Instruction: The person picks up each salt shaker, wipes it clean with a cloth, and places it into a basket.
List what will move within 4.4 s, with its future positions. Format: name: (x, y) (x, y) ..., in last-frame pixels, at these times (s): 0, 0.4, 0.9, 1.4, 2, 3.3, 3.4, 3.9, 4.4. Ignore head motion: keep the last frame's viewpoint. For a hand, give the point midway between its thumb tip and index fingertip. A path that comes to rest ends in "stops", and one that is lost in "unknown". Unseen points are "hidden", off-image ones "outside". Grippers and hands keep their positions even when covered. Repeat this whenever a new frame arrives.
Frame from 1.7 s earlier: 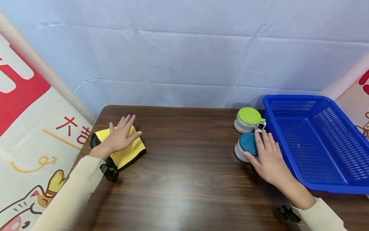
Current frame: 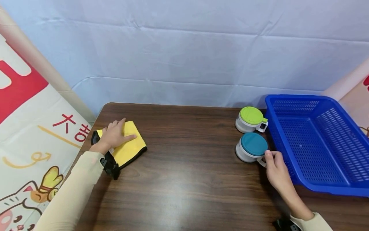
yellow cloth with black trim: (123, 145) (123, 145) (123, 145) (123, 145) (123, 147) (129, 144) (131, 144) (141, 142) (146, 147)
salt shaker with teal lid: (251, 148) (251, 148) (251, 148) (252, 148) (252, 150) (244, 150) (243, 150) (237, 144) (230, 141)
left hand: (135, 127) (135, 127) (135, 127) (135, 128) (134, 130) (135, 126) (138, 125) (148, 122) (157, 127)
right hand: (272, 154) (272, 154) (273, 154) (274, 156) (276, 155) (271, 154) (270, 152) (263, 146) (256, 142)

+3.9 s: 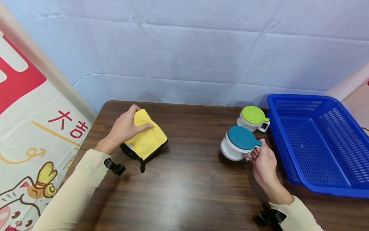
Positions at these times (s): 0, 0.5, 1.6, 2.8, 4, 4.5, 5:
yellow cloth with black trim: (145, 137) (152, 139) (173, 149) (187, 156) (194, 150) (193, 149) (190, 149)
salt shaker with teal lid: (238, 142) (231, 139) (219, 136) (211, 131) (207, 128) stops
left hand: (151, 120) (160, 124) (184, 134) (204, 142) (219, 140) (216, 139) (216, 141)
right hand: (264, 145) (257, 141) (245, 137) (234, 134) (229, 136) stops

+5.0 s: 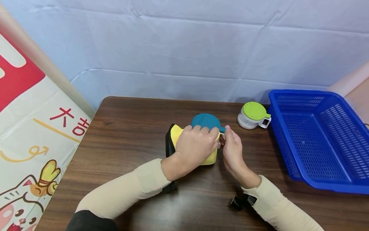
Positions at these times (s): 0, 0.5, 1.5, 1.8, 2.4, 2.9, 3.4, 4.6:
yellow cloth with black trim: (191, 146) (186, 146) (180, 147) (179, 146) (177, 143) (174, 139) (173, 138) (170, 140)
salt shaker with teal lid: (206, 124) (207, 126) (211, 129) (211, 130) (213, 131) (211, 133) (210, 135) (211, 131)
left hand: (216, 138) (211, 139) (200, 137) (199, 135) (196, 130) (195, 127) (195, 125) (189, 128)
right hand: (229, 132) (232, 133) (236, 132) (236, 132) (239, 132) (238, 134) (237, 134) (238, 131)

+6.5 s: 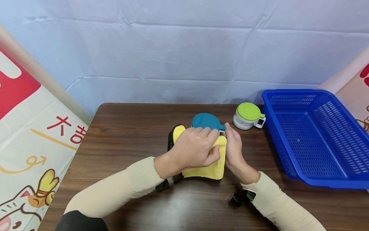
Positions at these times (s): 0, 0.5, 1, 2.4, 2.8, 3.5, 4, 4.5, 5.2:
yellow cloth with black trim: (198, 155) (199, 151) (199, 153) (192, 149) (191, 150) (189, 150) (185, 150) (184, 149) (182, 149)
left hand: (216, 144) (219, 140) (221, 138) (216, 136) (215, 137) (214, 139) (209, 141) (207, 141) (201, 138)

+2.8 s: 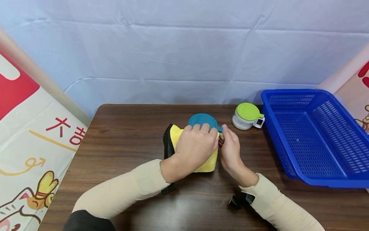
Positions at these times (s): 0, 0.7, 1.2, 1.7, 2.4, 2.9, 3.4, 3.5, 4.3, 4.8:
yellow cloth with black trim: (191, 150) (189, 151) (185, 150) (183, 150) (182, 149) (180, 150) (176, 149) (175, 148) (171, 143) (169, 140)
salt shaker with teal lid: (203, 122) (205, 125) (208, 127) (208, 128) (209, 130) (210, 132) (209, 133) (209, 134) stops
left hand: (215, 137) (214, 140) (208, 141) (206, 141) (200, 138) (196, 136) (193, 132) (192, 131) (189, 126) (186, 124)

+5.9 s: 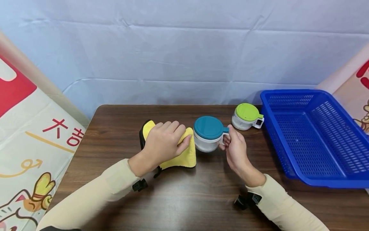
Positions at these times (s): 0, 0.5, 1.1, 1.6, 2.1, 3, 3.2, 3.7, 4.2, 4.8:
yellow cloth with black trim: (170, 146) (179, 150) (195, 149) (195, 149) (193, 148) (187, 149) (186, 150) (183, 149) (180, 150) (174, 147)
salt shaker with teal lid: (208, 133) (208, 132) (206, 123) (205, 122) (204, 122) (207, 127) (208, 128) (210, 133) (211, 134) (210, 137)
left hand: (187, 134) (200, 140) (218, 138) (220, 137) (216, 137) (212, 141) (210, 142) (205, 141) (201, 140) (195, 137)

